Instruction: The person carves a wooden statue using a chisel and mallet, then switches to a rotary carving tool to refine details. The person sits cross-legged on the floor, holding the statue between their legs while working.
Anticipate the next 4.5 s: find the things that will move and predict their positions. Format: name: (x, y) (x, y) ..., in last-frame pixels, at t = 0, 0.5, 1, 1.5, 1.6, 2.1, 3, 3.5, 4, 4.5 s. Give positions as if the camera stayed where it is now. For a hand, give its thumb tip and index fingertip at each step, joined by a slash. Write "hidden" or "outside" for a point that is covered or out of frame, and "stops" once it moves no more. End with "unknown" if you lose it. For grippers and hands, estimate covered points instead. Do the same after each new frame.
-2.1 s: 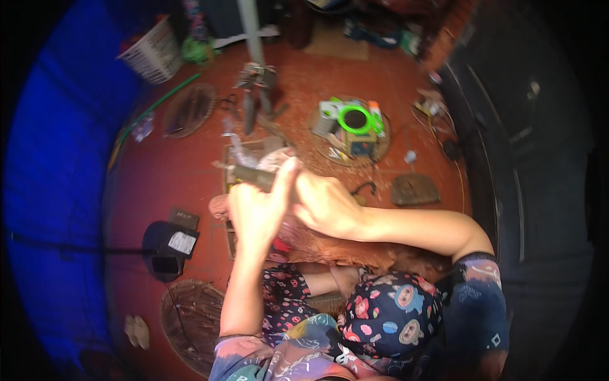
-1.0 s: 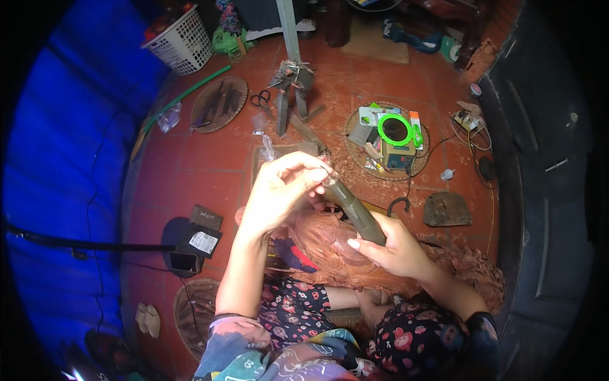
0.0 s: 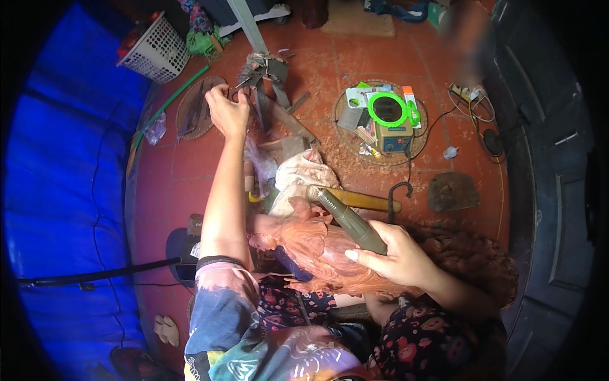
olive-green rotary carving handpiece: (354, 223) (346, 230) (345, 232) (338, 229) (330, 237) (332, 239) (284, 262) (248, 284) (246, 296) (238, 313)
small brown sanding drum bit: hidden hidden hidden (256, 190) (267, 208) (264, 208) (217, 258) (191, 277) (185, 287) (183, 291)
left hand: (243, 90)/(230, 88) (257, 70)/(249, 62) (210, 51)/(212, 45) (243, 182)/(224, 155) (244, 200)/(229, 175) (259, 232)/(253, 187) (240, 266)/(259, 244) (198, 284)/(212, 268) (192, 296)/(210, 281) (185, 303)/(200, 291)
right hand: (350, 256)/(352, 240) (345, 261)/(347, 247) (344, 263)/(349, 246) (334, 265)/(345, 245) (330, 273)/(339, 251) (327, 279)/(333, 258) (304, 281)/(299, 255) (425, 150)/(401, 136) (424, 137)/(397, 132) (423, 140)/(398, 128)

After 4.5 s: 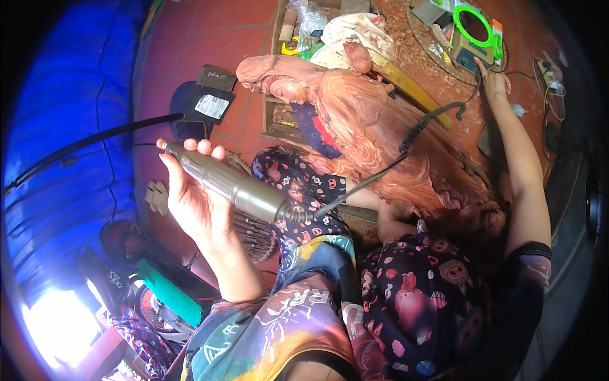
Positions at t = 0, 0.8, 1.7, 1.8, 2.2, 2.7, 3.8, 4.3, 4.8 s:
olive-green rotary carving handpiece: (230, 183) (279, 205) (325, 269) (328, 261) (344, 245) (348, 232) (346, 205) (347, 199) (333, 188)
small brown sanding drum bit: (161, 144) (170, 146) (324, 187) (333, 181) (346, 177) (346, 173) (336, 169) (336, 168) (320, 161)
left hand: (161, 162)/(183, 144) (182, 165)/(224, 145) (314, 211)/(339, 237) (322, 203)/(346, 228) (340, 202)/(360, 218) (341, 198)/(360, 213) (336, 180)/(353, 207) (333, 180)/(350, 203) (320, 173)/(337, 196)

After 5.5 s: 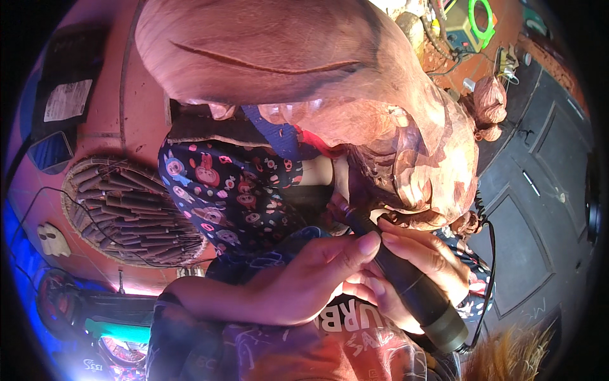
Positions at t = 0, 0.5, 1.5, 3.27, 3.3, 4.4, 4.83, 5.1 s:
olive-green rotary carving handpiece: (411, 284) (411, 282) (406, 290) (432, 283) (430, 285) (387, 300) (384, 303) (379, 309)
small brown sanding drum bit: (340, 203) (346, 201) (360, 210) (356, 214) (354, 216) (371, 213) (360, 211) (358, 215)
left hand: (362, 235)/(393, 255) (364, 233)/(390, 259) (376, 250)/(392, 271) (388, 235)/(405, 286) (386, 237)/(402, 288) (368, 246)/(390, 238) (364, 247)/(384, 238) (360, 252)/(384, 240)
right hand: (366, 267)/(388, 235) (366, 264)/(390, 232) (368, 282)/(396, 250) (391, 283)/(412, 240) (390, 287)/(411, 240) (363, 282)/(385, 261) (363, 288)/(384, 263) (359, 296)/(374, 271)

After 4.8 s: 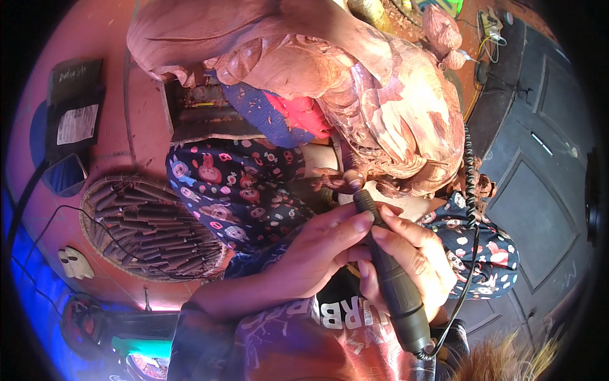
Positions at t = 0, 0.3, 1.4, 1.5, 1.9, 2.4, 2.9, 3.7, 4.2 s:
olive-green rotary carving handpiece: (393, 274) (387, 281) (393, 280) (391, 281) (392, 276) (421, 264) (431, 245) (440, 241) (394, 268)
small brown sanding drum bit: (352, 178) (349, 181) (351, 178) (344, 181) (343, 178) (361, 176) (345, 178) (350, 179) (365, 181)
left hand: (362, 215)/(386, 207) (357, 219)/(384, 208) (352, 218)/(388, 213) (352, 218)/(389, 213) (353, 212)/(387, 206) (374, 199)/(402, 198) (369, 210)/(397, 200) (372, 208)/(403, 208) (367, 222)/(388, 210)
right hand: (366, 258)/(383, 227) (364, 270)/(373, 235) (358, 261)/(383, 228) (357, 262)/(383, 228) (356, 262)/(381, 226) (385, 243)/(397, 209) (385, 237)/(396, 196) (393, 242)/(406, 197) (370, 257)/(385, 236)

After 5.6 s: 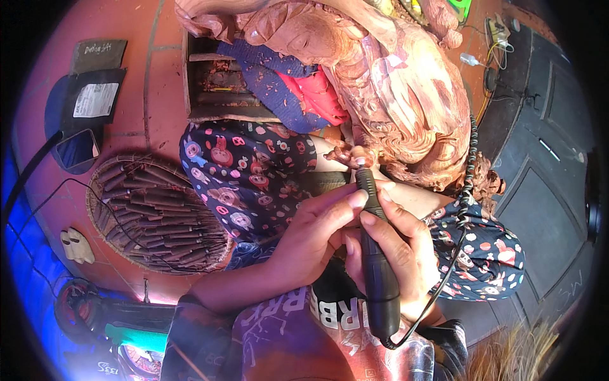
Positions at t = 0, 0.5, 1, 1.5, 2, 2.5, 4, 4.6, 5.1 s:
olive-green rotary carving handpiece: (378, 259) (373, 259) (371, 257) (363, 258) (369, 254) (361, 253) (368, 246) (360, 248) (336, 222)
small brown sanding drum bit: (360, 155) (353, 156) (351, 154) (348, 157) (347, 153) (344, 155) (346, 155) (347, 157) (340, 144)
left hand: (354, 194)/(377, 184) (352, 196)/(376, 185) (349, 194)/(371, 182) (345, 197)/(369, 188) (345, 193)/(366, 181) (344, 195)/(367, 184) (346, 194)/(364, 185) (346, 195)/(367, 187) (338, 187)/(354, 176)
right hand: (353, 243)/(365, 211) (352, 250)/(361, 215) (350, 242)/(363, 215) (343, 249)/(350, 220) (346, 240)/(357, 215) (347, 242)/(350, 220) (349, 236)/(358, 217) (341, 240)/(351, 216) (319, 219)/(318, 210)

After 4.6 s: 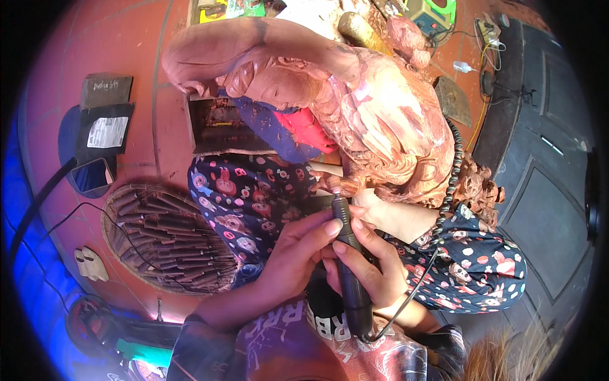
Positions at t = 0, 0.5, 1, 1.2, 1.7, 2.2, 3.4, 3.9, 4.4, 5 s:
olive-green rotary carving handpiece: (351, 269) (330, 244) (333, 238) (346, 240) (338, 249) (339, 258) (352, 275) (298, 275) (320, 241) (308, 233)
small brown sanding drum bit: (335, 184) (330, 171) (339, 160) (361, 166) (340, 165) (336, 168) (347, 185) (298, 190) (357, 174) (338, 165)
left hand: (334, 219)/(357, 210) (328, 212)/(346, 200) (333, 203)/(346, 189) (343, 206)/(355, 195) (333, 203)/(351, 194) (330, 205)/(353, 198) (320, 233)/(313, 219) (310, 229)/(292, 222) (346, 197)/(331, 192) (332, 185)/(310, 185)
right hand: (335, 261)/(340, 239) (316, 242)/(312, 234) (319, 233)/(321, 222) (322, 232)/(337, 222) (321, 241)/(325, 225) (320, 245)/(329, 229) (331, 270)/(333, 260) (280, 289)/(276, 293) (290, 251)/(293, 253) (285, 243)/(288, 247)

